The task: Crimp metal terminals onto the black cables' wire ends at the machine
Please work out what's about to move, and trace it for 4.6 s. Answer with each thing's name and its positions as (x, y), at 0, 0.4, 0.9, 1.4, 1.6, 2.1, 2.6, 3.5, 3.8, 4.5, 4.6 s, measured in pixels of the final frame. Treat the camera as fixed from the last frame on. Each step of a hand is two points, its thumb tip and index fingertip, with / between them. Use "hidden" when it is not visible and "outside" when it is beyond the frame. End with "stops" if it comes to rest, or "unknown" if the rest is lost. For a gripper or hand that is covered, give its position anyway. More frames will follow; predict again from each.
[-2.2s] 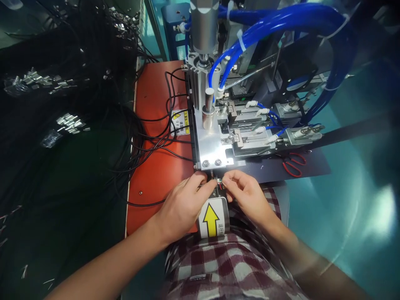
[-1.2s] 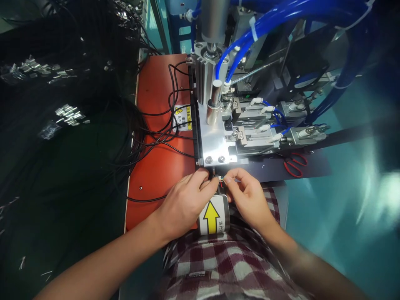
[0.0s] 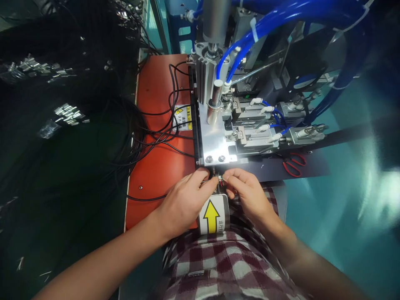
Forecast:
right hand: (223, 176)/(225, 183) (222, 175)/(224, 183) (223, 177)/(223, 181) (222, 182)/(223, 190) (222, 185)/(222, 190) (225, 179)/(225, 184) (218, 175)/(220, 179) (224, 175)/(223, 180) (223, 174)/(224, 182) (228, 170)/(225, 183) (224, 172)/(225, 182)

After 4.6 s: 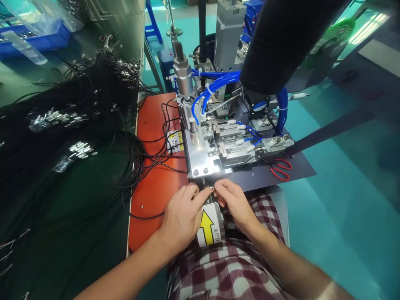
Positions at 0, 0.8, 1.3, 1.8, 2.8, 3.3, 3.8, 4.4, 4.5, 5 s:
black cable with stripped wire ends: (151, 217) (154, 218) (156, 212) (152, 216) (153, 216) (146, 222) (153, 206) (155, 194) (155, 195) (154, 201)
left hand: (199, 202)/(210, 190) (195, 199)/(207, 192) (194, 201)/(208, 192) (198, 203)/(207, 193) (198, 203)/(208, 191) (184, 208)/(198, 192) (171, 226)/(177, 198) (177, 221)/(187, 198) stops

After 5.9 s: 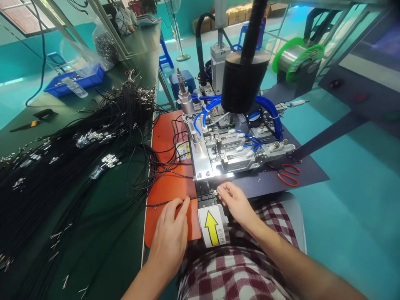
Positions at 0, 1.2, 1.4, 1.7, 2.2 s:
black cable with stripped wire ends: (162, 203) (161, 177) (154, 187) stops
black cable with stripped wire ends: hidden hidden hidden (148, 211) (176, 210)
left hand: (184, 219)/(190, 197) (181, 193)/(189, 177) (148, 218)/(160, 201) (150, 225)/(161, 213) (152, 235)/(160, 238)
right hand: (217, 186)/(220, 195) (251, 202)/(244, 207) (260, 208)/(254, 209) (232, 220)/(233, 224) (215, 242)/(196, 248)

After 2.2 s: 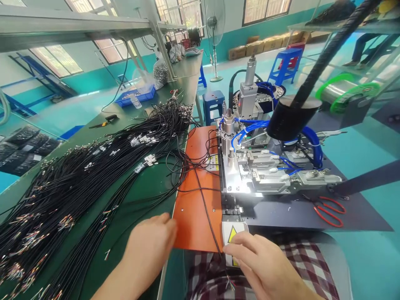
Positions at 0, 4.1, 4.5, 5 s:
black cable with stripped wire ends: (206, 212) hidden (203, 199) (202, 200)
left hand: (182, 230)/(187, 235) (199, 207)/(201, 197) (240, 234)/(242, 236) (245, 224)/(239, 228)

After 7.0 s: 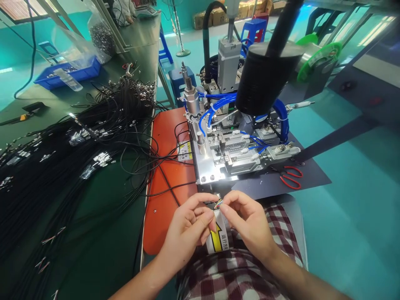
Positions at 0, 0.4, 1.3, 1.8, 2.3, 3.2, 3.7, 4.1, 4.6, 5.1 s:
left hand: (216, 209)/(217, 201) (215, 202)/(213, 209) (219, 210)/(213, 218) (216, 205)/(213, 215) (215, 205)/(212, 213) (215, 206)/(211, 212) (217, 207)/(212, 215) stops

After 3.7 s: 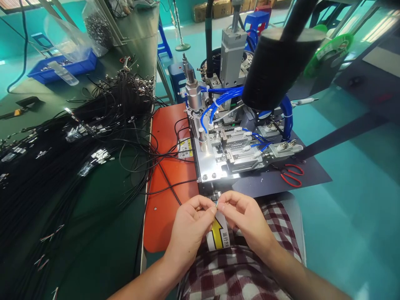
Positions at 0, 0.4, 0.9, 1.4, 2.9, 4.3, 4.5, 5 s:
left hand: (218, 205)/(213, 213) (217, 204)/(213, 212) (222, 207)/(217, 213) (218, 203)/(215, 213) (209, 202)/(216, 196) stops
right hand: (217, 204)/(219, 209) (217, 204)/(220, 210) (221, 203)/(224, 212) (220, 203)/(221, 211) (223, 190)/(226, 196) stops

